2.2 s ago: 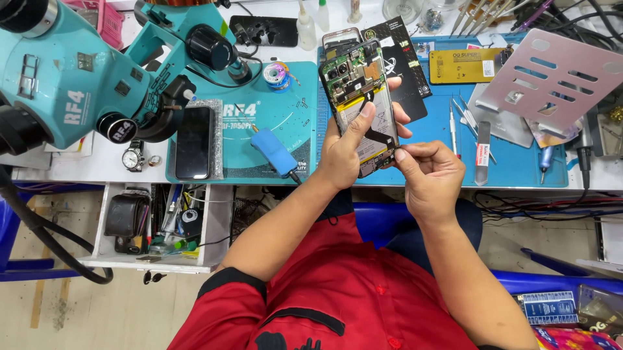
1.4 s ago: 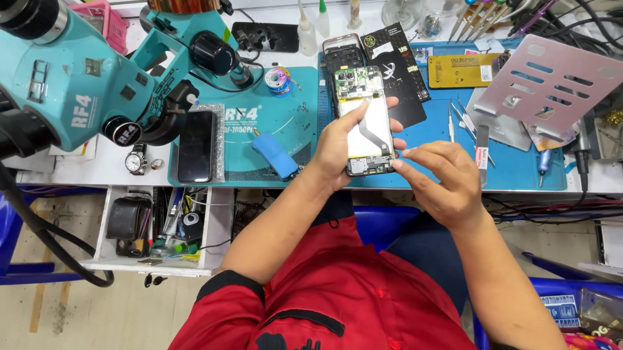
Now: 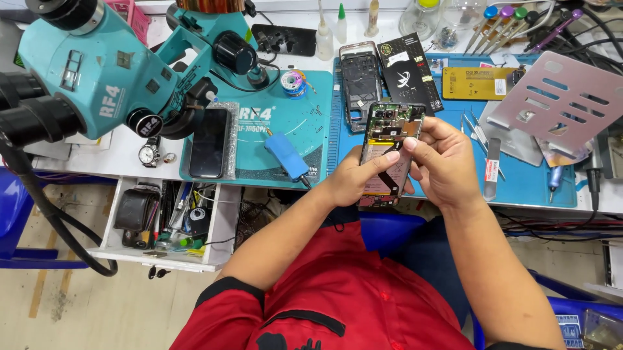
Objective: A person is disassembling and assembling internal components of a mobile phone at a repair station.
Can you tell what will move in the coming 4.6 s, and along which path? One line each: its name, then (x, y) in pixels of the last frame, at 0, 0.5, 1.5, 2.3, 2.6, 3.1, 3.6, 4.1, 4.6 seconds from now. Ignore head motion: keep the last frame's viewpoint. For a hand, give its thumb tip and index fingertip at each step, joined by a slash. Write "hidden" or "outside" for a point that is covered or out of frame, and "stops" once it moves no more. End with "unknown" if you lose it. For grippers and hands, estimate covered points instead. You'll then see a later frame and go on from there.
opened smartphone with exposed battery and board: (388, 154) (393, 158) (397, 162) (394, 149) (400, 151) (406, 153) (403, 154) (407, 159) (403, 155)
left hand: (408, 157)/(419, 169) (412, 159)/(415, 181) (412, 160)/(404, 189) (407, 163)/(395, 182) (409, 165)/(399, 184) (422, 158)/(424, 187) (426, 152)/(412, 187) (434, 163)/(424, 193) (422, 161)/(427, 176)
right hand: (408, 142)/(406, 126) (409, 144)/(410, 127) (406, 153)/(416, 133) (403, 145)/(420, 120) (409, 145)/(413, 121) (431, 144)/(465, 107) (416, 145)/(415, 130) (416, 150)/(424, 143) (410, 144)/(417, 137)

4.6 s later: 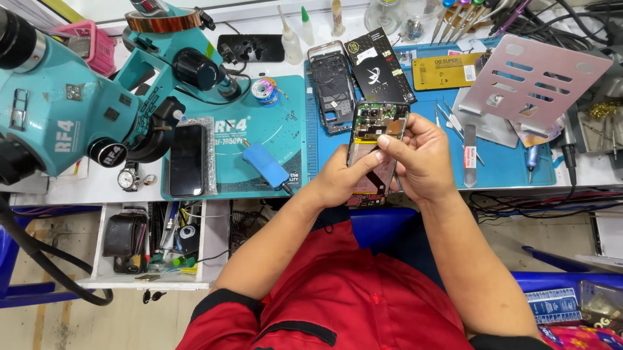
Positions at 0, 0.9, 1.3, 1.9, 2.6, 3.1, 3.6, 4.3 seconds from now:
opened smartphone with exposed battery and board: (376, 153) (374, 156) (371, 154) (369, 157) (369, 159) (374, 169) (373, 170) (363, 161)
left hand: (393, 157)/(401, 171) (397, 159)/(399, 185) (392, 158)/(396, 177) (384, 159)/(390, 168) (382, 159)/(388, 172) (394, 169)/(399, 189) (390, 172)/(396, 194) (377, 154)/(390, 170)
right hand: (382, 141)/(389, 133) (394, 141)/(395, 122) (389, 139)/(392, 125) (380, 143)/(390, 134) (395, 133)/(387, 126) (402, 125)/(392, 132) (406, 125)/(389, 124) (410, 123)/(396, 121)

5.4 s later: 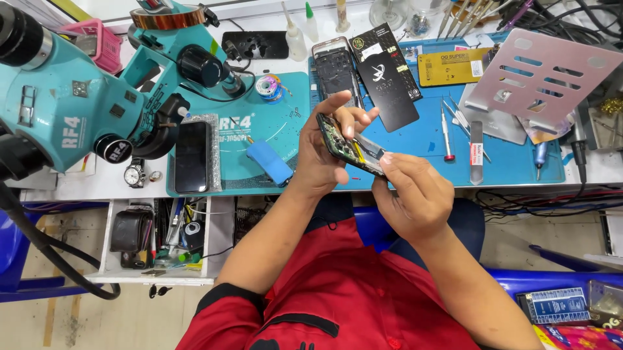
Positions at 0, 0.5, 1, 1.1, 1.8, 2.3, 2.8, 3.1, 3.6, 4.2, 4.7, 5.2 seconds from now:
opened smartphone with exposed battery and board: (358, 151) (368, 143) (371, 145) stops
left hand: (347, 189)/(347, 92) (366, 125)/(353, 88) (382, 130)/(363, 87) (383, 130)/(364, 88) (386, 132)/(367, 92) stops
right hand: (375, 162)/(380, 165) (385, 146)/(379, 141) (391, 142)/(384, 143) stops

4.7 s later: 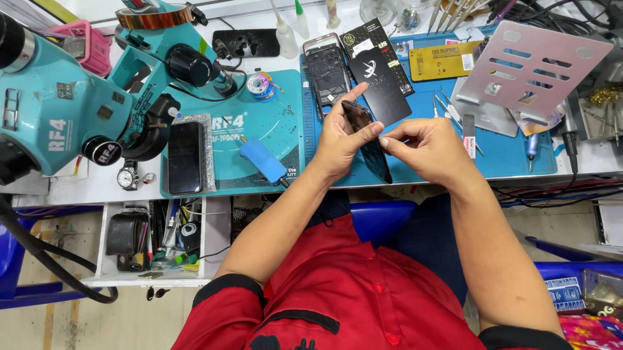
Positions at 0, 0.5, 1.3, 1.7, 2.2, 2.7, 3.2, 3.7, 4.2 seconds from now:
opened smartphone with exposed battery and board: (368, 141) (368, 141) (368, 141) (369, 141) (369, 141) (368, 141) (368, 142) (370, 137) (381, 141)
left hand: (382, 127)/(364, 85) (382, 127)/(364, 85) (383, 127)/(364, 85) (382, 127)/(364, 86) (382, 127)/(364, 85) (382, 128)/(364, 86) (383, 130)/(364, 88) (374, 113)/(356, 79) (369, 139)/(394, 62)
right hand: (386, 142)/(381, 141) (385, 142)/(381, 142) (385, 142)/(381, 142) (385, 142)/(382, 142) (385, 142)/(382, 142) (385, 143)/(381, 143) (385, 144)/(381, 144) (387, 146)/(387, 135) (392, 173)/(397, 171)

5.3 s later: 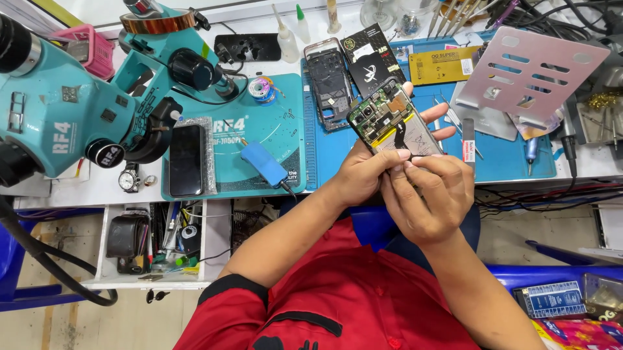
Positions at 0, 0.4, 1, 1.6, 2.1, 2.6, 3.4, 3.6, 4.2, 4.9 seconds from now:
opened smartphone with exposed battery and board: (397, 131) (391, 151) (381, 156) (380, 151) (376, 147) (385, 129) (330, 144) (305, 145) (289, 142) (282, 134)
left hand: (407, 152)/(411, 85) (368, 148)/(383, 90) (368, 145)/(379, 88) (376, 126)/(369, 78) (384, 123)/(359, 79) (381, 120)/(352, 89) (337, 131)/(345, 122) (313, 135)/(317, 119) (301, 143)/(300, 114) (293, 134)/(294, 105)
right hand: (389, 166)/(393, 168) (405, 166)/(406, 168) (394, 172)/(397, 178) (390, 162)/(396, 163) (397, 147)/(397, 140) (404, 138)/(402, 134) (351, 148)/(347, 149) (361, 123)/(358, 123) (332, 105)/(343, 95) (351, 135)/(365, 123)

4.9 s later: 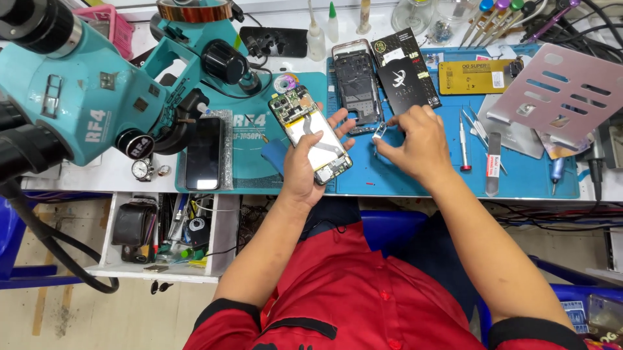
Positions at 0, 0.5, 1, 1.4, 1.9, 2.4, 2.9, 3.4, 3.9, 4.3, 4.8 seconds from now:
opened smartphone with exposed battery and board: (310, 134) (310, 131) (301, 132) (322, 129) (359, 112) (366, 111) (365, 105) (367, 110) (412, 149) (419, 166) (418, 173)
black phone midframe cover: (357, 90) (357, 90) (357, 84) (388, 56) (395, 86) (368, 97) (363, 99) (366, 106) (412, 145) (420, 163) (418, 170)
small metallic phone part: (379, 131) (375, 150) (381, 149) (386, 149) hidden hidden hidden hidden hidden hidden hidden
left hand: (322, 135)/(323, 105) (315, 128)/(322, 103) (300, 126)/(315, 112) (322, 120)/(335, 108) (322, 107)/(366, 91) (328, 105)/(383, 89) (339, 96)/(367, 76) (343, 104)/(377, 82) (391, 129)/(428, 140) (400, 146)/(429, 160) (404, 113)/(429, 116)
right hand: (375, 139)/(391, 128) (379, 145)/(382, 134) (370, 122)/(365, 123) (421, 103)/(418, 101) (436, 125)/(433, 127) (416, 133)/(414, 134) (406, 134)/(412, 130) (418, 130)/(403, 143) (460, 110)/(432, 119) (457, 110)/(441, 131) (443, 117)/(431, 144)

